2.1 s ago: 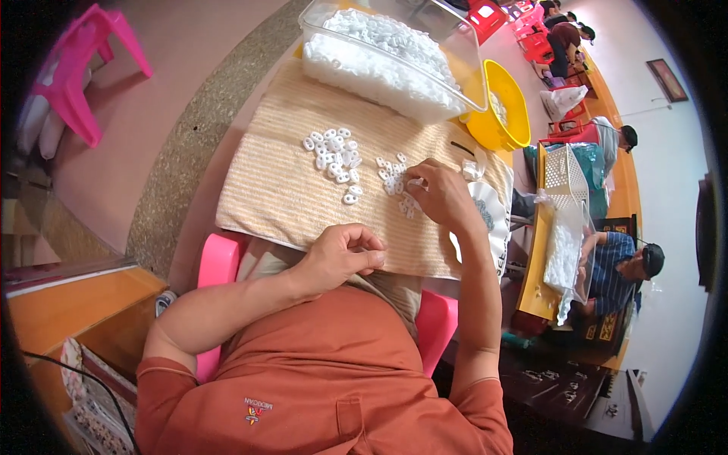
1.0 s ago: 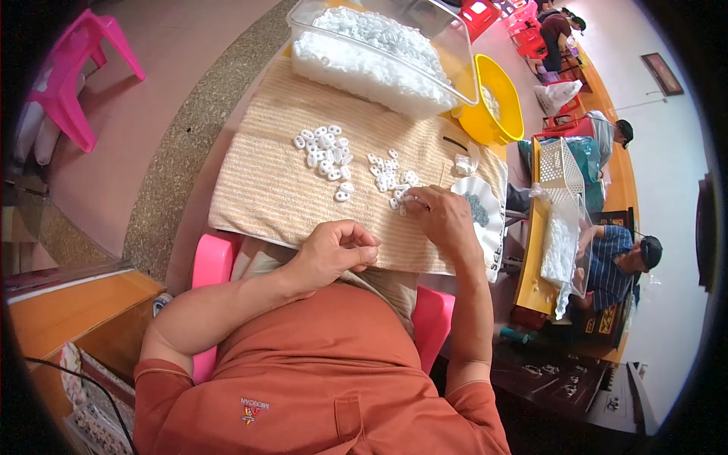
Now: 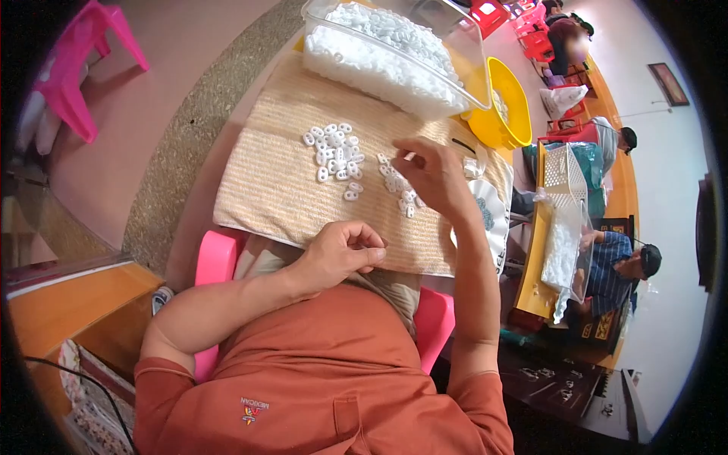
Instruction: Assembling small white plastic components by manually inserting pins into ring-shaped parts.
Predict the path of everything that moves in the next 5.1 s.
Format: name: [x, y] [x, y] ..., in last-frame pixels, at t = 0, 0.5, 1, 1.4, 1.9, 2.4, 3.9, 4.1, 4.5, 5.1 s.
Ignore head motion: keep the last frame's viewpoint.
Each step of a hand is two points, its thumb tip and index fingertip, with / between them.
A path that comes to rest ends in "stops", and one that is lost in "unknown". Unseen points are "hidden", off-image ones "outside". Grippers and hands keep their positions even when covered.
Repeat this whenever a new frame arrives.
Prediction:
right hand: [398, 165]/[399, 147] [423, 202]/[422, 180] [431, 193]/[429, 180] [435, 193]/[432, 180] [409, 200]/[409, 194] [411, 200]/[412, 196] [415, 176]/[413, 163] [415, 194]/[414, 180] [410, 188]/[408, 179] [413, 184]/[412, 178]

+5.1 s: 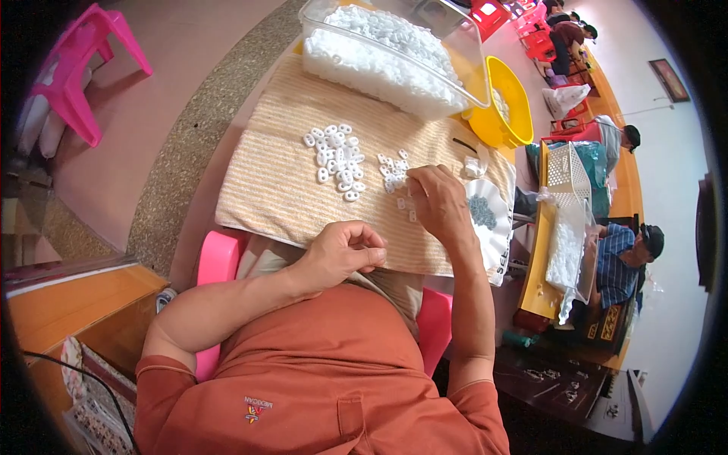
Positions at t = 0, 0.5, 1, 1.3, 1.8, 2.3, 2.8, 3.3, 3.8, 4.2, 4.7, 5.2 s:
white oval plastic ring: [411, 182] [362, 180] [346, 181] [347, 180] hidden hidden hidden hidden hidden hidden hidden hidden
left hand: [381, 252]/[382, 250] [381, 253]/[383, 249] [382, 254]/[384, 249] [382, 254]/[385, 249] [382, 255]/[382, 250] [382, 255]/[382, 249] [381, 254]/[381, 249] [382, 253]/[382, 250] [380, 254]/[382, 249] [381, 255]/[382, 249] [380, 270]/[380, 262] [382, 280]/[380, 265]
right hand: [414, 184]/[413, 178] [367, 188]/[367, 175] [352, 187]/[354, 177] [353, 188]/[354, 176] [423, 183]/[424, 167] [424, 188]/[423, 174] [425, 182]/[428, 174] [407, 166]/[404, 145] [437, 214]/[434, 187] [441, 208]/[432, 192] [444, 200]/[440, 187] [433, 200]/[426, 185]

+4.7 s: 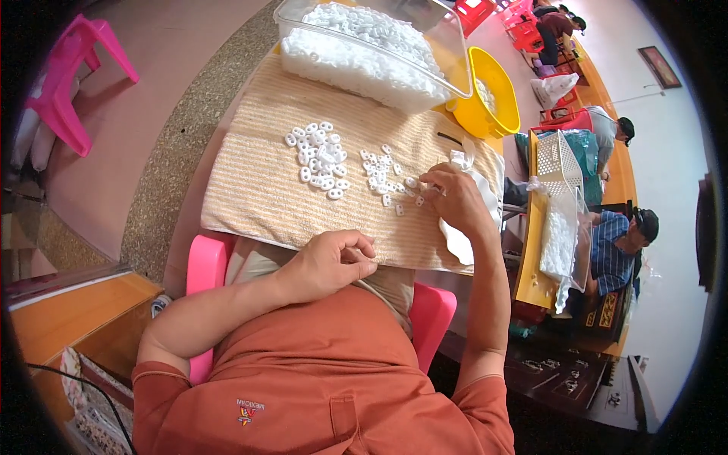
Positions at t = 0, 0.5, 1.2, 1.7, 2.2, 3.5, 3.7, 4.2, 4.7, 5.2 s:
white oval plastic ring: [411, 183] [411, 185] [386, 155] hidden hidden hidden hidden hidden hidden hidden
left hand: [368, 267]/[368, 258] [370, 276]/[367, 262] [371, 274]/[367, 261] [372, 273]/[368, 261] [328, 194]/[324, 182] [289, 162]/[283, 153] [287, 159]/[282, 151] [287, 155]/[282, 149] [290, 161]/[284, 154] [300, 190]/[297, 182]
right hand: [431, 193]/[426, 180] [420, 193]/[412, 179] [390, 159]/[388, 152] [400, 141]/[398, 131] [426, 135]/[425, 124] [430, 239]/[438, 227] [399, 259]/[402, 254] [400, 245]/[404, 239] [396, 240]/[401, 234] [392, 246]/[395, 236]

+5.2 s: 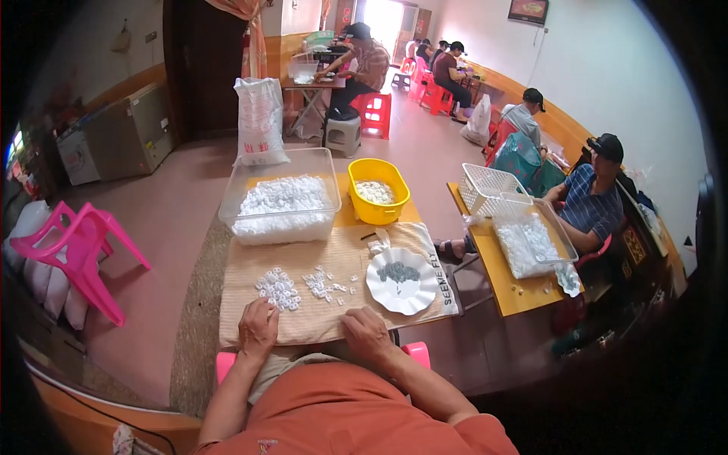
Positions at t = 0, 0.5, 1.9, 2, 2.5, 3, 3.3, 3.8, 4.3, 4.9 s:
left hand: [275, 312]/[271, 308] [280, 317]/[276, 314] [281, 319]/[278, 319] [280, 320]/[278, 319] [285, 320]/[280, 318] stops
right hand: [349, 327]/[346, 319] [346, 329]/[344, 320] [339, 340]/[344, 326] [340, 341]/[344, 328] [347, 338]/[345, 325] [350, 341]/[344, 327] [352, 340]/[344, 328] [351, 339]/[345, 330] [350, 338]/[344, 329] [362, 306]/[361, 294]

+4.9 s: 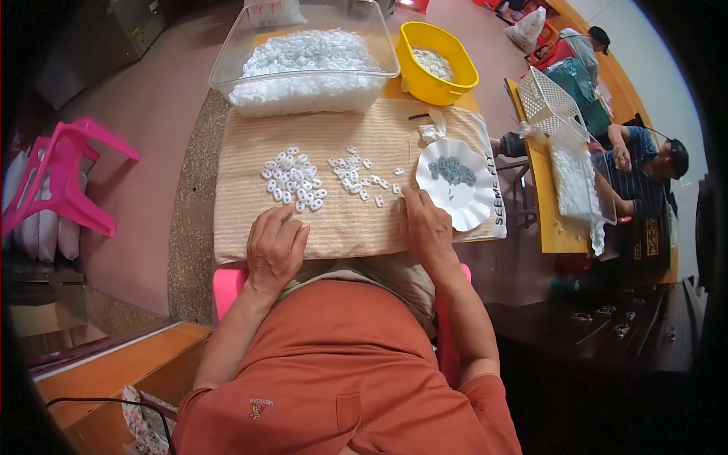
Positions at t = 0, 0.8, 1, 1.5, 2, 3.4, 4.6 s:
small white plastic insert: [397, 189] [395, 213] [387, 217] [365, 228] hidden [350, 230] hidden
left hand: [303, 229]/[297, 224] [306, 232]/[303, 226] [330, 238]/[327, 229] [355, 230]/[360, 225] [351, 232]/[356, 225] [341, 226]/[345, 227] unknown
right hand: [405, 207]/[406, 192] [394, 212]/[398, 207] [373, 227]/[372, 219] [368, 233]/[361, 227] [358, 234]/[358, 232] [354, 238]/[356, 228] [456, 191]/[458, 186]

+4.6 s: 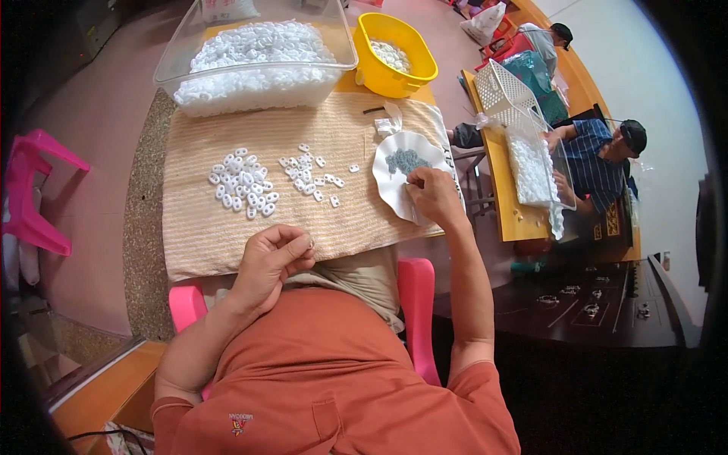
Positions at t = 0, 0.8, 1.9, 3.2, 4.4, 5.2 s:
small metal pin: hidden hidden [409, 187] [318, 233] stops
right hand: [411, 185]/[413, 180] [430, 177]/[430, 171] [416, 189]/[414, 188] [324, 243]/[319, 237] stops

